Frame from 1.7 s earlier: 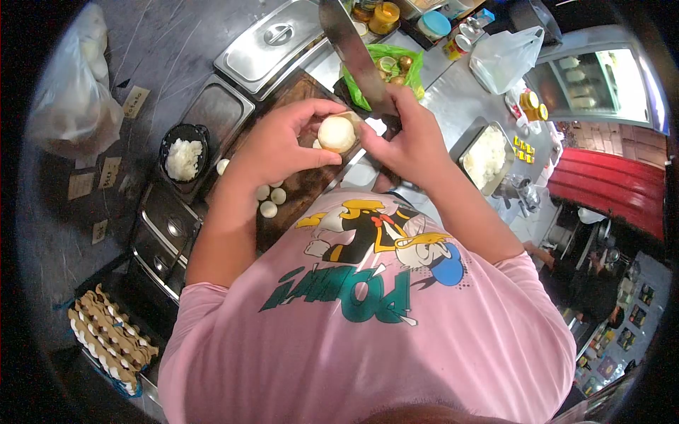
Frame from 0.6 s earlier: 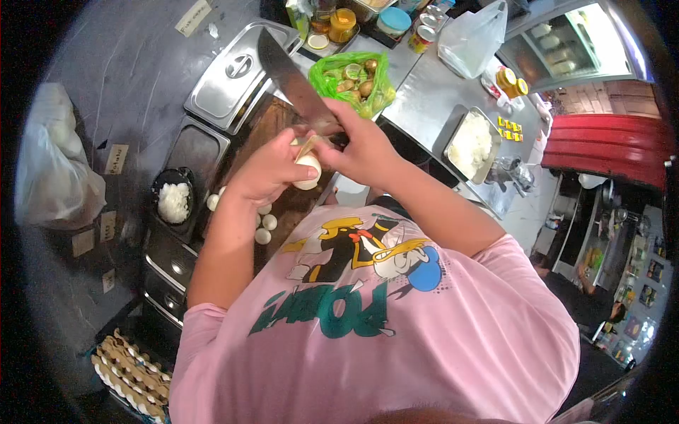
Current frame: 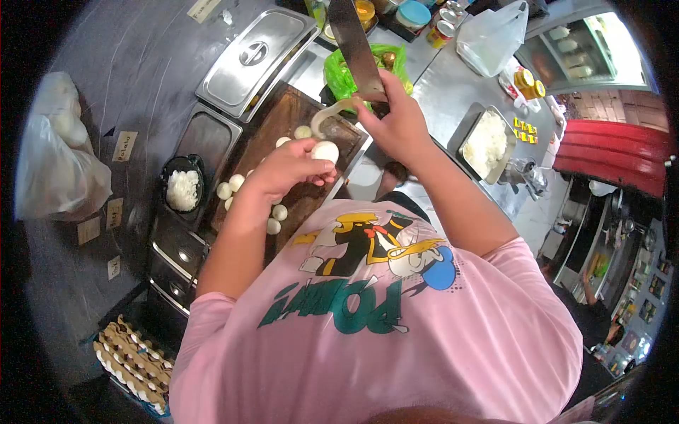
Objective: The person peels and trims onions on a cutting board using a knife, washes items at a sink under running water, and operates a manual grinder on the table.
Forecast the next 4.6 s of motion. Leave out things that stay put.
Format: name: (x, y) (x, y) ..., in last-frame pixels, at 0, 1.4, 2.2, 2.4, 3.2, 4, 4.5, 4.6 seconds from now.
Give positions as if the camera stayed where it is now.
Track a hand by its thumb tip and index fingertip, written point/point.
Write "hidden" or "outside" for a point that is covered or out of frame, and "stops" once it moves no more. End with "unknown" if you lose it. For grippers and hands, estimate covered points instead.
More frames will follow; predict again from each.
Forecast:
large kitchen knife: (358, 53) (318, 124) (330, 97) (362, 85) (424, 74) (531, 147) (486, 114) (472, 106)
small yellowish onion: (303, 132) (294, 156) (335, 150) (358, 138) (384, 120) (477, 161) (465, 158) (452, 156)
left hand: (328, 159)/(332, 152) (294, 166)/(295, 143) (331, 144)/(335, 128) (352, 136)/(358, 120) (382, 120)/(386, 106) (478, 162)/(480, 151) (461, 166)/(453, 138) (446, 167)/(441, 138)
right hand: (356, 104)/(371, 68) (347, 157)/(355, 158) (358, 151)/(365, 142) (381, 141)/(385, 135) (428, 143)/(428, 136) (506, 195)/(504, 184) (488, 177)/(491, 170) (477, 173)/(482, 171)

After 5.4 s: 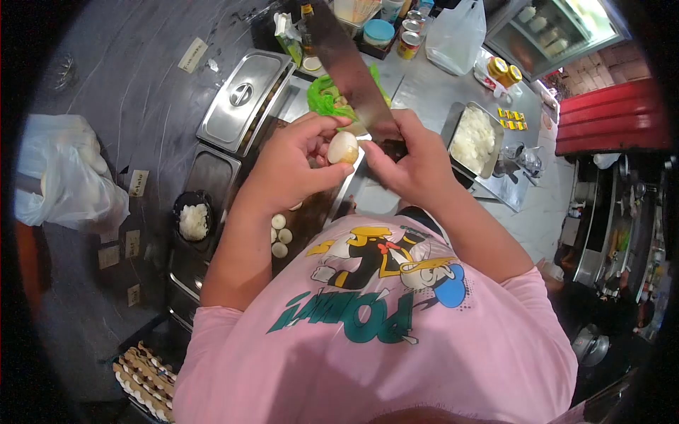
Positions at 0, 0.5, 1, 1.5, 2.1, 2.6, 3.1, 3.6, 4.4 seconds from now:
large kitchen knife: (355, 74) (347, 73) (334, 71) (334, 71) (325, 80) (314, 75) (346, 73) (353, 64) (313, 146)
small yellowish onion: (343, 148) (333, 162) (333, 155) (328, 169) (313, 153) (324, 161) (298, 206) (288, 198) hidden
piece of onion peel: (355, 128) (340, 139) (328, 136) (315, 145) (309, 131) (300, 138) (343, 115) hidden hidden
left hand: (346, 169)/(349, 126) (331, 184)/(328, 128) (325, 152)/(329, 141) (315, 166)/(333, 152) (304, 151)/(323, 130) (321, 156)/(328, 150) (302, 206)/(299, 196) (276, 190)/(272, 182) (306, 194)/(300, 178)
right hand: (366, 149)/(377, 117) (344, 142)/(355, 102) (335, 137)/(341, 102) (327, 140)/(335, 106) (321, 133)/(325, 102) (315, 130)/(319, 101) (348, 102)/(353, 85) (362, 86)/(367, 76) (341, 163)/(343, 149)

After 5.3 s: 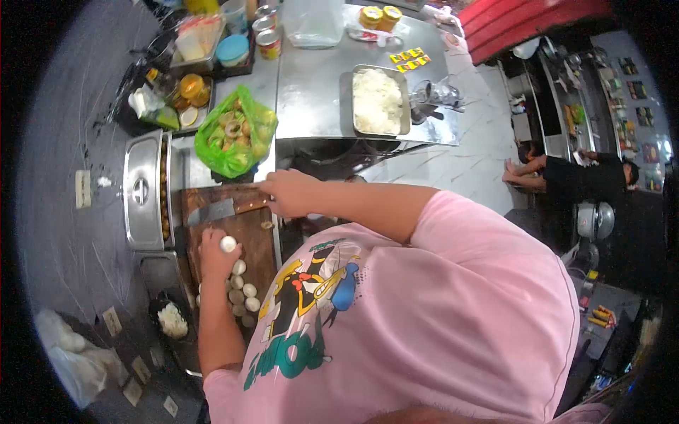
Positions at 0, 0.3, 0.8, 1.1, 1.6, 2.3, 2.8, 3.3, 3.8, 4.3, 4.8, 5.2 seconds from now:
peeled white onion: (228, 244) (259, 223) (392, 128) (469, 79) hidden hidden hidden hidden hidden hidden hidden hidden
small white onion: hidden hidden (385, 124) (422, 102) (469, 78) (451, 88) (452, 92) (450, 90) (450, 81) stops
round white onion: hidden hidden hidden hidden (454, 84) (434, 92) (433, 94) (433, 93) (454, 89) stops
left hand: (239, 246)/(225, 235) (270, 222)/(254, 211) (395, 136)/(385, 120) (447, 93)/(444, 78) (465, 87)/(462, 74) (446, 93)/(432, 82) (444, 94)/(432, 83) (445, 93)/(435, 84) (462, 93)/(458, 82) (458, 95)/(455, 87) (424, 106)/(418, 101) (359, 251)/(353, 257)
right hand: (274, 203)/(268, 190) (301, 202)/(304, 198) (404, 122)/(395, 126) (470, 82)/(464, 76) (468, 86)/(465, 78) (456, 91)/(452, 82) (454, 87)/(454, 82) (458, 91)/(452, 82) (461, 87)/(461, 78) (468, 83)/(464, 77) (485, 111)/(483, 111) (473, 178)/(473, 180)

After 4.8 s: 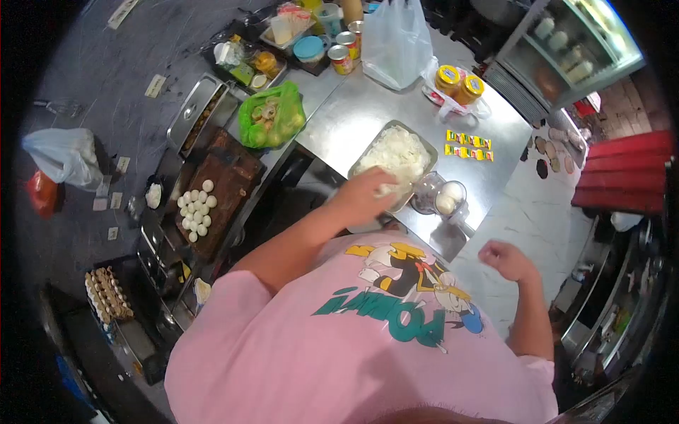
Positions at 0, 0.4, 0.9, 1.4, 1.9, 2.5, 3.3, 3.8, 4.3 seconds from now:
left hand: (391, 194)/(394, 186) (298, 267)/(293, 267) (301, 226)/(295, 226) (493, 306)/(501, 309) unknown
right hand: (486, 250)/(487, 248) (443, 301)/(445, 304) (425, 272)/(424, 276) (408, 333)/(404, 337) (468, 384)/(464, 384) (507, 355)/(501, 358) (580, 327)/(580, 326) (602, 334)/(600, 332) (564, 370)/(570, 363)

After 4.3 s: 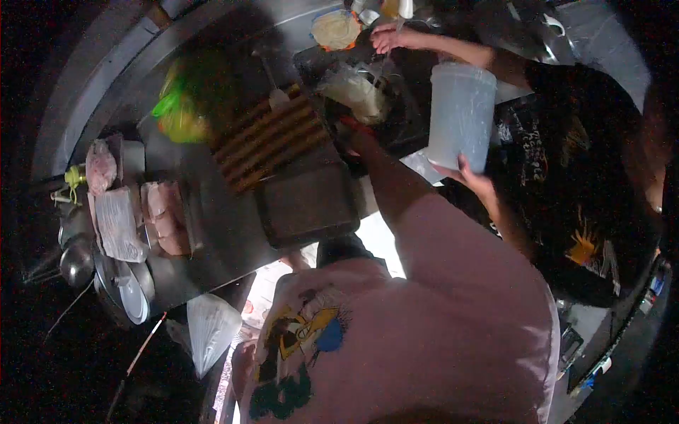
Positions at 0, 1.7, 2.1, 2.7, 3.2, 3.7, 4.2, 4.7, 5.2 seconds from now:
grey plastic grinder pusher cup: hidden hidden (356, 59) (378, 58) (378, 58) (372, 67) (367, 73) (361, 80) (353, 85)
left hand: (255, 342)/(253, 338) (215, 174)/(215, 157) (351, 43)/(349, 31) (377, 32)/(385, 40) (389, 30)/(391, 31) (389, 48)/(385, 46) (379, 50)/(370, 56) (360, 59)/(354, 59) (227, 129)/(233, 122)
right hand: (457, 154)/(437, 154) (360, 55)/(369, 39) (387, 57)/(379, 42) outside (390, 25)/(398, 26) (391, 62)/(394, 59) (372, 78)/(373, 75) (355, 88)/(358, 87) (371, 65)/(347, 82)

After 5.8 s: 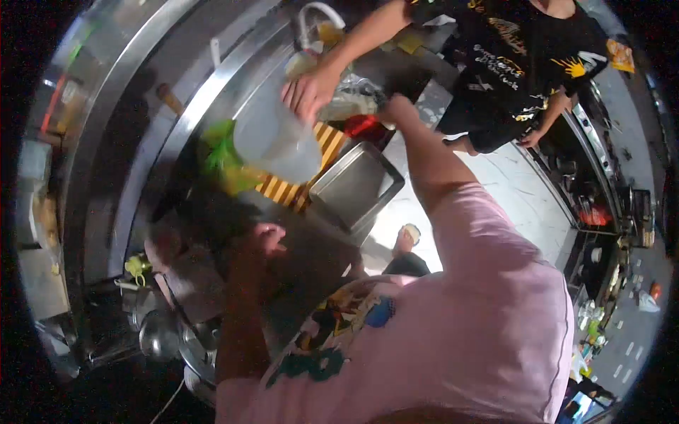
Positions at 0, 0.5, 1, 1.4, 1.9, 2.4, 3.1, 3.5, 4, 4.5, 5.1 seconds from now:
grey plastic grinder pusher cup: (386, 117) (378, 121) (362, 103) (423, 184) (498, 296) (557, 284) (606, 320) stops
left hand: (280, 233)/(280, 231) (287, 261)/(288, 258) (312, 251)/(311, 240) (357, 230)/(357, 226) (457, 234)/(452, 231) (525, 216)/(521, 214) (613, 255)/(610, 255) (611, 278)/(609, 278) (609, 312)/(608, 326) (607, 316)/(605, 325) (605, 315)/(600, 325)
right hand: (377, 105)/(389, 106) (377, 105)/(378, 113) (366, 105)/(376, 109) (431, 181)/(420, 182) (505, 288)/(497, 296) (563, 282)/(557, 282) (607, 317)/(605, 325) (606, 318)/(608, 322) (605, 313)/(600, 328) (593, 306)/(586, 314) (588, 303)/(583, 306)

